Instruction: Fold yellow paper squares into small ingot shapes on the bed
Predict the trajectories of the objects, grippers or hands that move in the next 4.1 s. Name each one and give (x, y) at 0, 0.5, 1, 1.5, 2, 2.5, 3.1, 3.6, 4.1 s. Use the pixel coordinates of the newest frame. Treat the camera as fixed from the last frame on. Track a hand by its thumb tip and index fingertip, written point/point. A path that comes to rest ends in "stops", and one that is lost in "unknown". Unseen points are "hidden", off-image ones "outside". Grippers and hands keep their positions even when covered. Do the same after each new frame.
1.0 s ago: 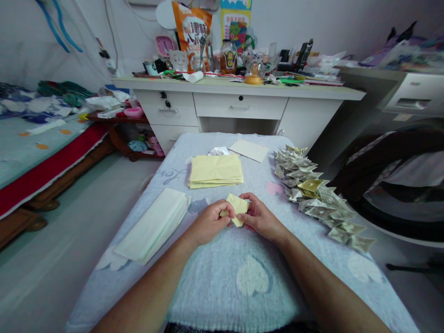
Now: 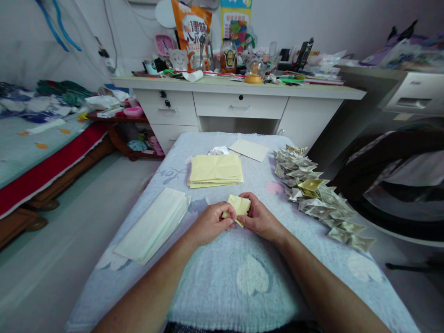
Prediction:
folded yellow paper square: (238, 208) (238, 207) (233, 208) (232, 215) (235, 216) (231, 219) (230, 218) (232, 218) (236, 223)
left hand: (232, 222)/(234, 220) (235, 221)/(235, 220) (234, 211)/(231, 208) (232, 204)/(233, 207) (236, 210)/(236, 205) (234, 207)/(234, 210) (232, 207)/(231, 212) (231, 202)/(232, 213) (237, 211)/(233, 219)
right hand: (234, 218)/(239, 202) (233, 221)/(238, 199) (242, 218)/(240, 195) (239, 216)/(236, 214) (239, 210)/(241, 215) (236, 217)/(238, 214) (237, 217)/(235, 216) (236, 211)/(238, 208) (236, 211)/(240, 215)

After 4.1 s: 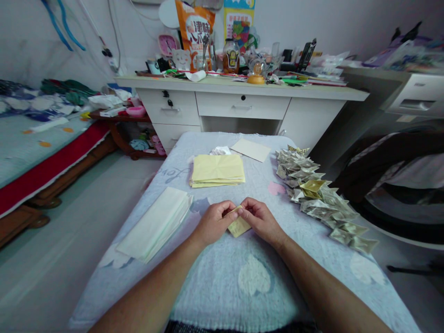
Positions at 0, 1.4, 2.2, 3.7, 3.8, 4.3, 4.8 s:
folded yellow paper square: (238, 223) (241, 209) (236, 212) stops
left hand: (240, 211)/(235, 219) (232, 208)/(233, 205) (227, 213)/(231, 212) (226, 213)/(227, 214) (225, 212)/(226, 214) stops
right hand: (238, 211)/(242, 216) (251, 209)/(248, 209) (243, 219)/(240, 212) (246, 212)/(246, 213) (246, 211)/(245, 213) (244, 209)/(244, 211) (243, 206)/(245, 209)

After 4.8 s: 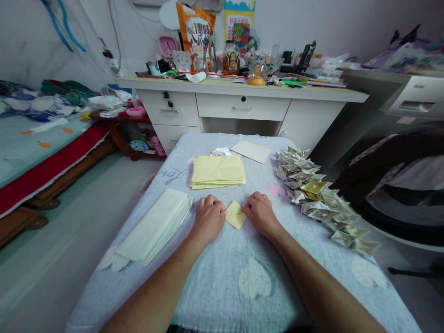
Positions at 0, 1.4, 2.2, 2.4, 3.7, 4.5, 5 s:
folded yellow paper square: (235, 215) (235, 215) (236, 215) (237, 215) (241, 203) (239, 212) (237, 209)
left hand: (223, 211)/(224, 214) (223, 212)/(229, 204) (229, 212)/(234, 205) (227, 212)/(231, 202) (237, 211)/(234, 203) (231, 219)/(233, 221) (229, 213)/(229, 215)
right hand: (243, 208)/(245, 211) (244, 206)/(246, 210) (245, 208)/(250, 204) (252, 208)/(253, 202) (241, 209)/(243, 210) (247, 217)/(241, 215) (246, 210)/(246, 211)

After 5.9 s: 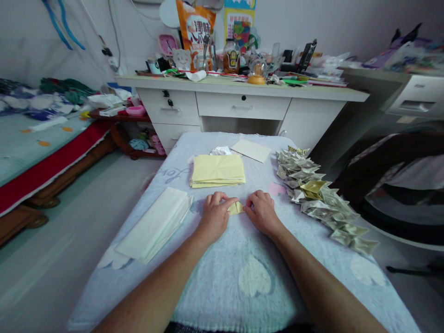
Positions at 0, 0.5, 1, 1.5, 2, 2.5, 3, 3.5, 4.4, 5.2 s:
left hand: (227, 212)/(237, 202) (235, 210)/(241, 207) (232, 211)/(241, 207) (230, 212)/(233, 194) (221, 214)/(230, 199) (231, 215)/(235, 200) (234, 206)/(232, 196) (238, 210)/(239, 202) stops
right hand: (245, 207)/(247, 206) (238, 209)/(243, 206) (250, 207)/(250, 203) (240, 209)/(242, 198) (244, 211)/(242, 203) (238, 214)/(235, 207) (237, 212)/(238, 208) (237, 215)/(238, 210) (244, 212)/(239, 208) (245, 206)/(243, 206)

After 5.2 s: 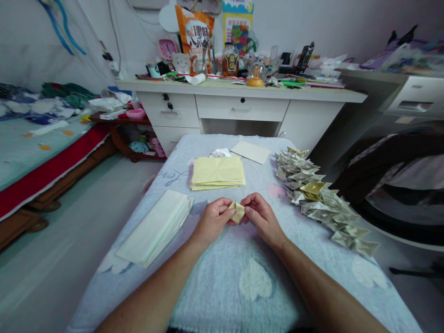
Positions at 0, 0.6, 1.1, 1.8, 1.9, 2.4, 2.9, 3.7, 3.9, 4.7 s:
left hand: (239, 210)/(238, 208) (243, 213)/(243, 214) (244, 218)/(244, 218) (244, 218)/(239, 224) (243, 218)/(238, 225) (243, 219)/(238, 226) (243, 222)/(241, 221) (232, 221)/(240, 216) (230, 222)/(239, 214) (234, 217)/(237, 218)
right hand: (245, 209)/(243, 208) (242, 207)/(243, 212) (245, 206)/(242, 217) (241, 213)/(241, 215) (240, 214)/(240, 216) (244, 209)/(244, 214) (243, 209)/(244, 215) (247, 221)/(242, 216) (246, 221)/(243, 216) (245, 218)/(241, 217)

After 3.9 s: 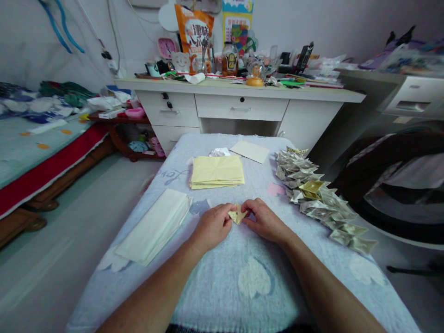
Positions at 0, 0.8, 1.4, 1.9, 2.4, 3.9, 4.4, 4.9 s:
left hand: (229, 221)/(238, 213) (233, 215)/(236, 217) (231, 211)/(231, 213) (230, 211)/(228, 212) (233, 211)/(229, 211) (239, 211)/(240, 210) (240, 209)/(237, 211) (238, 214)/(241, 212)
right hand: (245, 220)/(242, 215) (244, 216)/(240, 216) (243, 211)/(244, 213) (242, 209)/(245, 211) (241, 210)/(246, 212) (239, 214)/(239, 213) (240, 209)/(242, 212) (245, 213)/(242, 213)

